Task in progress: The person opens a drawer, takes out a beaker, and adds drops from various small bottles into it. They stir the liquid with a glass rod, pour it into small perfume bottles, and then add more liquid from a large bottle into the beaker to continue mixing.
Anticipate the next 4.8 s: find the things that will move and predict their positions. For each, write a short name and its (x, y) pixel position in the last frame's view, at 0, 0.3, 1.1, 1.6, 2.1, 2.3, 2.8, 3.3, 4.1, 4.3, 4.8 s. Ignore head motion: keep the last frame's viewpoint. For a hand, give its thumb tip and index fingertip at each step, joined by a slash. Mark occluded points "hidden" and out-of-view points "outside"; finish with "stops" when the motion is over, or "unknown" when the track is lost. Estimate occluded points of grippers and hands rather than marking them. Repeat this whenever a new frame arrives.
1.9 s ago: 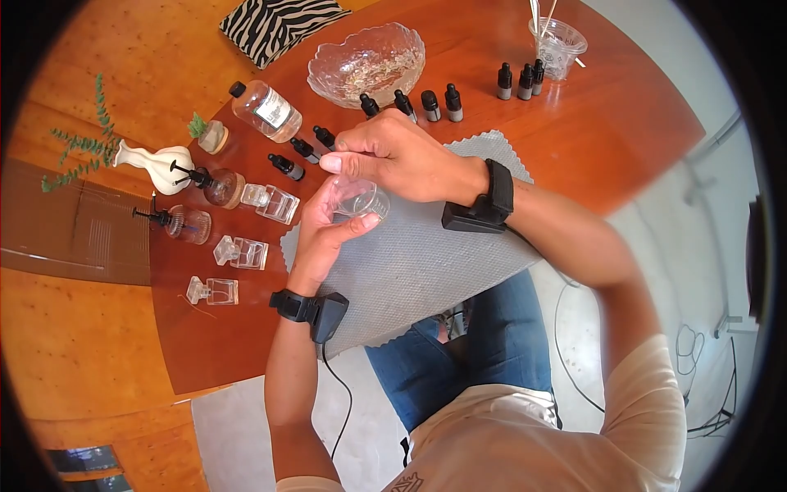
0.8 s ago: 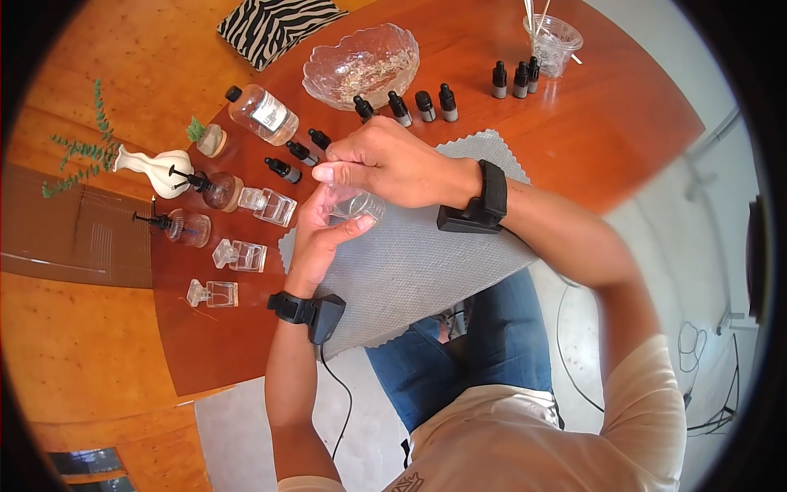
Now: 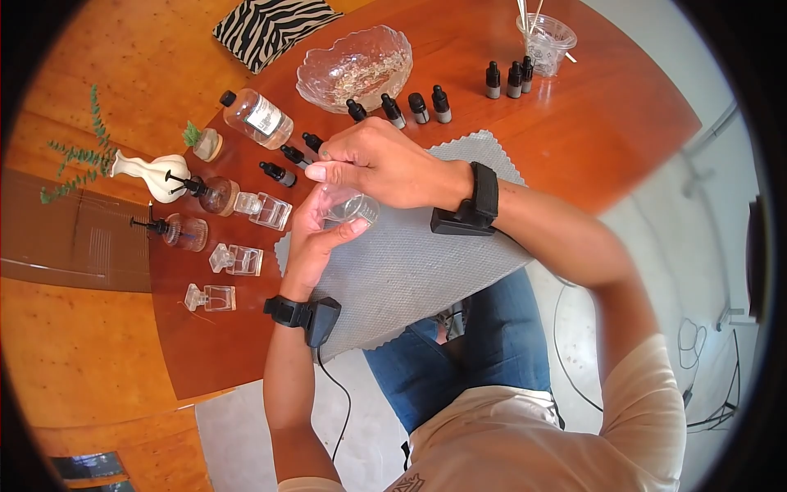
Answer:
right hand: (312, 174)/(337, 178) (312, 174)/(339, 177) (313, 175)/(339, 177) (310, 174)/(340, 184) (313, 168)/(345, 188) (312, 171)/(346, 188) (310, 164)/(352, 182) stops

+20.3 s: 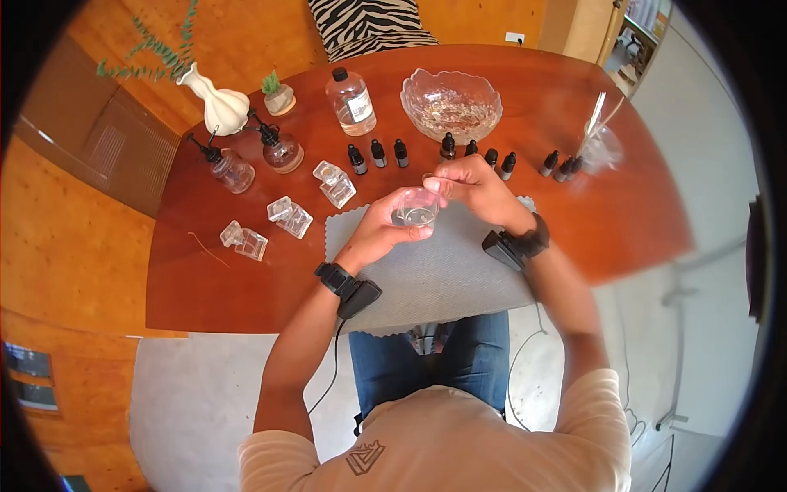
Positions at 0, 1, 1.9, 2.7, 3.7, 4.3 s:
thin glass stirring rod: (429, 193) (620, 197) (625, 138) (627, 139) (626, 151) (626, 151)
left hand: (432, 232)/(431, 196) (427, 234)/(428, 195) (428, 234)/(427, 195) (426, 234)/(428, 195) (427, 234)/(428, 194) (423, 240)/(408, 168)
right hand: (428, 179)/(436, 197) (660, 201)/(648, 196) (632, 120)/(628, 131) (637, 119)/(633, 134) (644, 159)/(640, 155) (478, 257)/(471, 260)

